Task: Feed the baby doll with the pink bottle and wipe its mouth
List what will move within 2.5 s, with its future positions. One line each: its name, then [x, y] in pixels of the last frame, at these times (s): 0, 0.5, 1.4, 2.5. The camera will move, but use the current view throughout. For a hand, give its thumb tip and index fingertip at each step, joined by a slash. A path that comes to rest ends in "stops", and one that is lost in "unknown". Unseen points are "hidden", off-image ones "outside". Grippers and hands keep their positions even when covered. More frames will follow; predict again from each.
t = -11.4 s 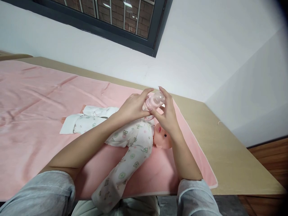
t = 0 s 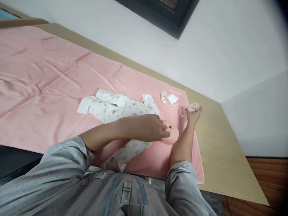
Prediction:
pink baby bottle: [187, 111] [194, 103] [163, 103] [121, 83]
clear bottle cap: [195, 107] [213, 100] [191, 100] [183, 114]
left hand: [160, 137]/[159, 138] [161, 111]/[167, 107] [157, 108]/[166, 91] [122, 88]/[118, 75]
right hand: [186, 109]/[199, 105] [197, 103]/[227, 92] [178, 107]/[204, 88] [183, 112]/[189, 111]

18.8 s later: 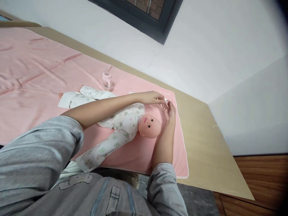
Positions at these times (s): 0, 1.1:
white wipe: [166, 101] [146, 106]
left hand: [167, 104]/[163, 105] [146, 111]/[146, 111]
right hand: [171, 100]/[167, 102] [152, 102]/[151, 94]

